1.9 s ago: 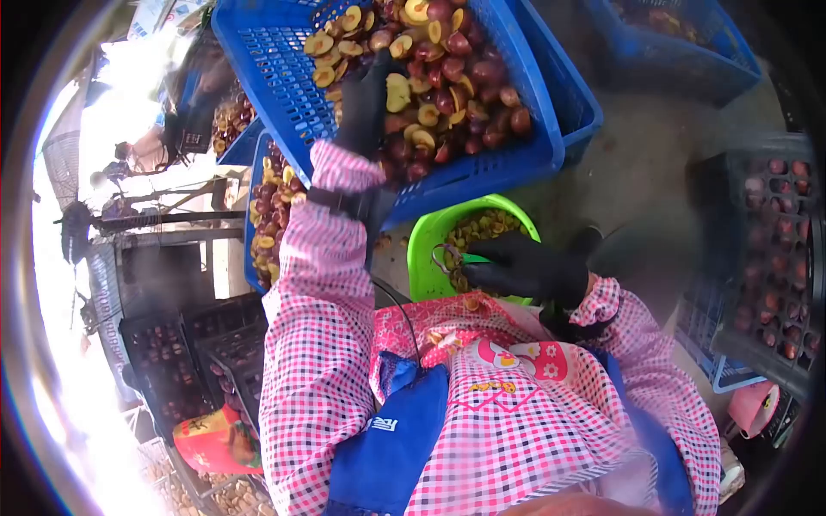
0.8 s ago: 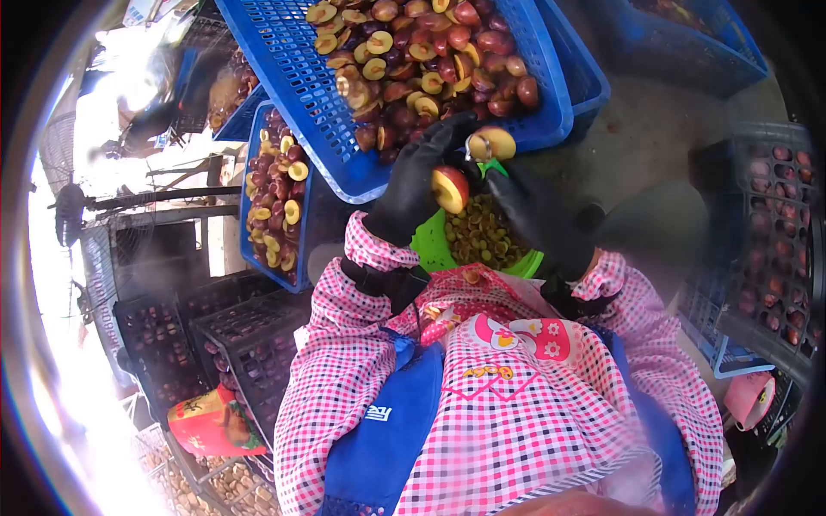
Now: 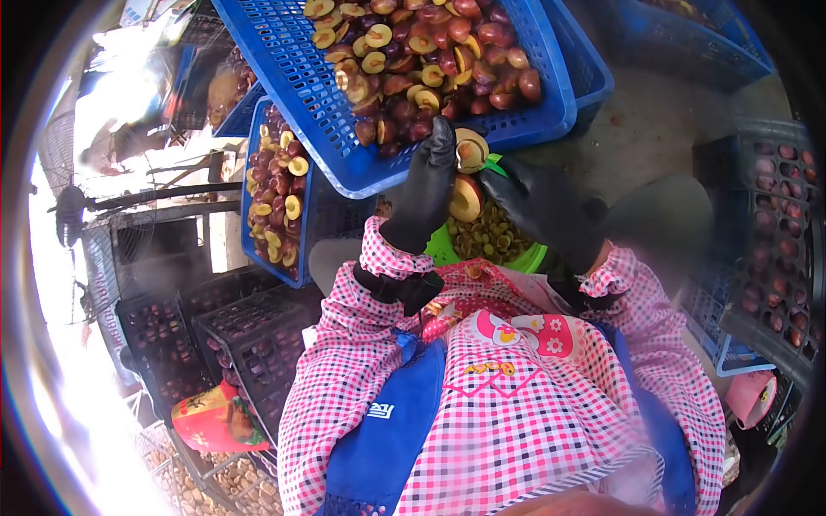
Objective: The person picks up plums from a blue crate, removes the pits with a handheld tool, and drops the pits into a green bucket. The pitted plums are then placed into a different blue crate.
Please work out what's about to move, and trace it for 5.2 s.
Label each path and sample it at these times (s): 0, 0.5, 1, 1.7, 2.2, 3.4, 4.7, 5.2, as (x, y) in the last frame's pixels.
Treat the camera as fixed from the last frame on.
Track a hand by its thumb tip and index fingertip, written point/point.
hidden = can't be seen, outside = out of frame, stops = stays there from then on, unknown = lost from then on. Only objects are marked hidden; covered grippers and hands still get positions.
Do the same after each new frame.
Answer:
green-handled pitting tool: (487, 161) (493, 189) (473, 206) (499, 148) (476, 167) (460, 227) (484, 164) (480, 171)
pair of plum halves: (467, 173) (474, 176) (273, 136) hidden hidden hidden hidden hidden
pair of plum halves: hidden hidden hidden hidden hidden (388, 94) (455, 169) (459, 175)
left hand: (436, 120)/(478, 136) (445, 127)/(483, 143) (245, 116)/(266, 112) (387, 38)/(380, 22) (421, 114)/(468, 141) (381, 59)/(403, 67) (410, 126)/(464, 138) (419, 125)/(471, 142)
right hand: (486, 180)/(494, 175) (494, 179)/(496, 213) (481, 217)/(486, 241) (500, 163)/(490, 189) (483, 183)/(488, 172) (473, 242)/(476, 254) (485, 182)/(491, 177) (480, 188)/(486, 181)

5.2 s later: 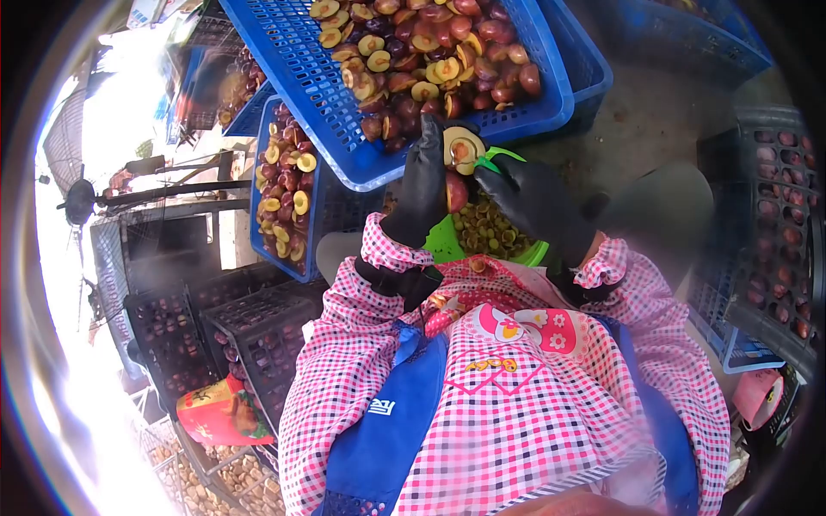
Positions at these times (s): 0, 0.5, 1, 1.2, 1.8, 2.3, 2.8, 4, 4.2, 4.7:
green-handled pitting tool: (480, 161) (483, 184) (452, 197) (450, 191) (495, 130) (482, 154) (484, 157) (480, 189) (490, 160) (486, 144)
plum half: hidden hidden hidden hidden (460, 116) (464, 142) (471, 140) hidden hidden hidden
left hand: (420, 117)/(471, 133) (433, 109)/(482, 139) (255, 100)/(245, 103) (380, 74)/(366, 58) (446, 102)/(464, 97) (432, 119)/(464, 112) (441, 113)/(477, 120) (448, 65)/(442, 54) (456, 73)/(447, 56) (442, 100)/(472, 110)
right hand: (479, 177)/(487, 171) (488, 174)/(489, 214) (463, 199)/(473, 235) (462, 196)/(469, 228) (494, 148)/(493, 137) (478, 168)/(485, 167) (480, 169)/(485, 176) (481, 205)/(476, 203) (488, 174)/(483, 165) (485, 160)/(486, 156)

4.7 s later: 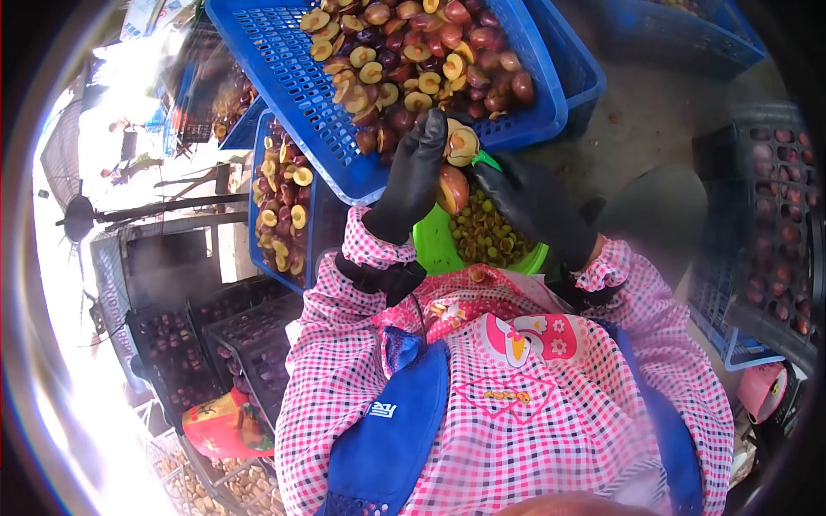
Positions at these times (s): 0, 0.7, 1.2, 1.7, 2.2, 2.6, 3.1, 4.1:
green-handled pitting tool: (480, 157) (483, 193) (452, 209) (493, 151) (480, 163) (478, 174) (458, 235) (478, 160)
plum half: hidden hidden hidden (433, 93) (460, 147) (466, 156) (386, 107) (440, 194)
left hand: (434, 115)/(466, 123) (422, 113)/(479, 136) (324, 93)/(306, 87) (438, 94)/(438, 80) (443, 114)/(463, 129) (428, 101)/(480, 141) (377, 65)/(406, 83) (439, 142)/(460, 136)
right hand: (479, 174)/(481, 169) (489, 188)/(492, 225) (468, 226)/(472, 248) (490, 174)/(480, 178) (480, 179)/(483, 176) (478, 182)/(483, 207) (467, 250)/(464, 243) (479, 178)/(480, 168)

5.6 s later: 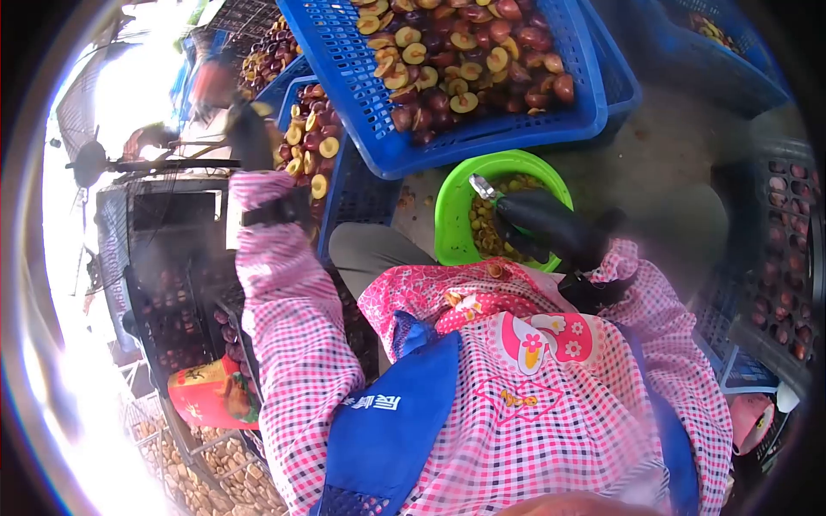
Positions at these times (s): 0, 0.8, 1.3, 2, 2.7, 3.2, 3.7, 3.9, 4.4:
green-handled pitting tool: (493, 197) (526, 142) (516, 154) (522, 154) (497, 218) (528, 152) (527, 144) (521, 150) (532, 175)
plum half: hidden (474, 86) (500, 139) (509, 131) (473, 84) (483, 123) (493, 170) (491, 173) (499, 178)
plum half: hidden hidden hidden hidden hidden (496, 74) (510, 130) (510, 131) (524, 138)
left hand: (262, 99)/(260, 103) (488, 98)/(491, 87) (481, 99)/(513, 132) (476, 94)/(525, 120) (446, 31)/(494, 62) (506, 76)/(500, 61) (488, 93)/(523, 126) (485, 92)/(521, 126) (500, 91)/(532, 125)
right hand: (504, 204)/(512, 238) (525, 160)/(518, 177) (514, 170)/(518, 169) (515, 170)/(517, 177) (514, 220)/(509, 238) (523, 172)/(514, 171) (527, 158)/(524, 159) (522, 162)/(520, 161) (533, 166)/(535, 206)

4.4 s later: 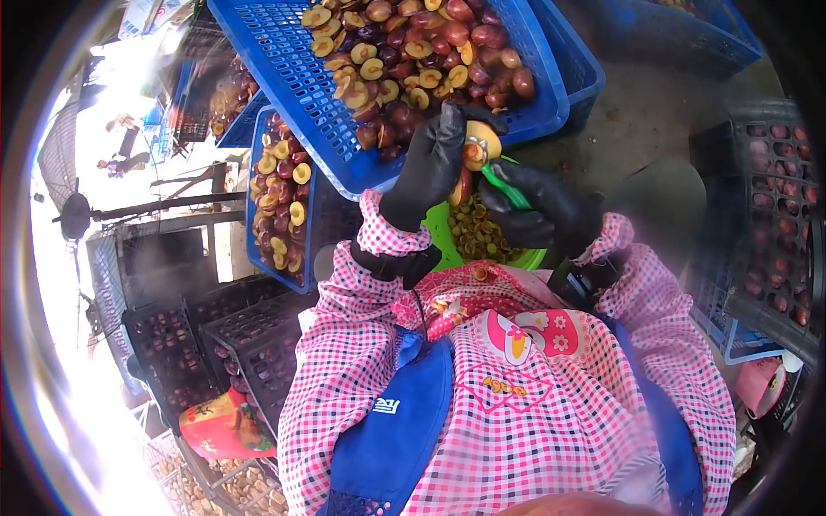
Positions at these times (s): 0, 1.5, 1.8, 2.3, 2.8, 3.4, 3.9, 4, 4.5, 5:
green-handled pitting tool: (494, 178) (473, 155) (469, 166) (475, 190) (457, 216) (493, 142) (482, 163) (479, 165) (458, 212) (460, 194)
plum half: hidden (444, 155) (451, 156) (459, 159) (454, 168) (449, 179) (458, 196) (461, 199) (454, 185) hidden
plum half: hidden hidden hidden hidden hidden (466, 134) (466, 151) (465, 151) (462, 148) hidden
left hand: (448, 100)/(488, 127) (439, 144)/(462, 146) (411, 135)/(455, 135) (415, 130)/(476, 143) (382, 105)/(389, 90) (446, 139)/(469, 129) (432, 125)/(472, 132) (429, 126)/(472, 134) (417, 112)/(466, 135) (388, 81)/(364, 66)
right hand: (493, 169)/(501, 209) (490, 156)/(481, 173) (467, 181)/(474, 182) (477, 178)/(486, 226) (462, 227)/(464, 242) (492, 156)/(490, 148) (476, 179)/(486, 176) (475, 180)/(483, 178) (476, 209)/(473, 230) (470, 210)/(464, 223)

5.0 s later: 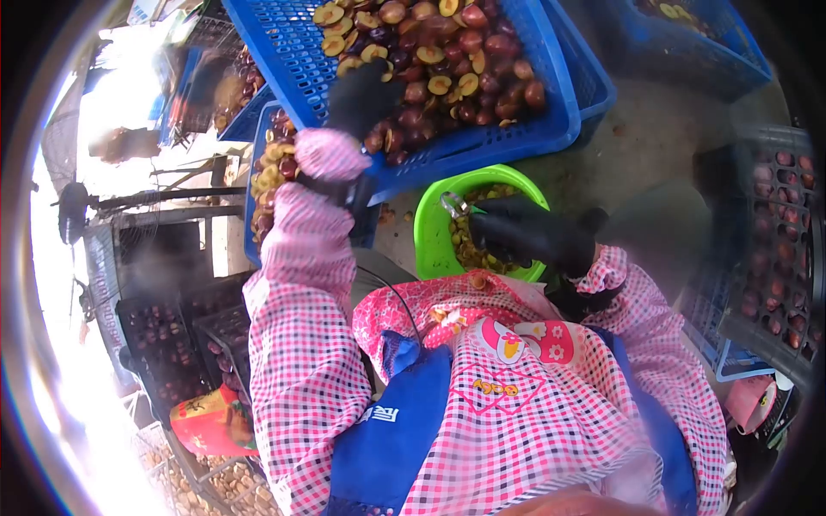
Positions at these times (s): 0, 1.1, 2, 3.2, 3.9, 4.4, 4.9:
green-handled pitting tool: (467, 208) (503, 152) (511, 189) (534, 158) (495, 173) (494, 179) (490, 215)
plum half: hidden (471, 134) (499, 151) (467, 205) (469, 204) (477, 213) (469, 215)
left hand: (398, 86)/(375, 69) (467, 118)/(484, 121) (466, 112)/(510, 131) (471, 175)/(483, 153) (445, 142)/(479, 148) (448, 142)/(486, 152) (450, 130)/(489, 159)
right hand: (476, 225)/(469, 236) (505, 162)/(507, 169) (517, 184)/(507, 223) (535, 147)/(512, 166) (493, 189)/(499, 175) (491, 193)/(496, 189) (498, 208)/(496, 233)

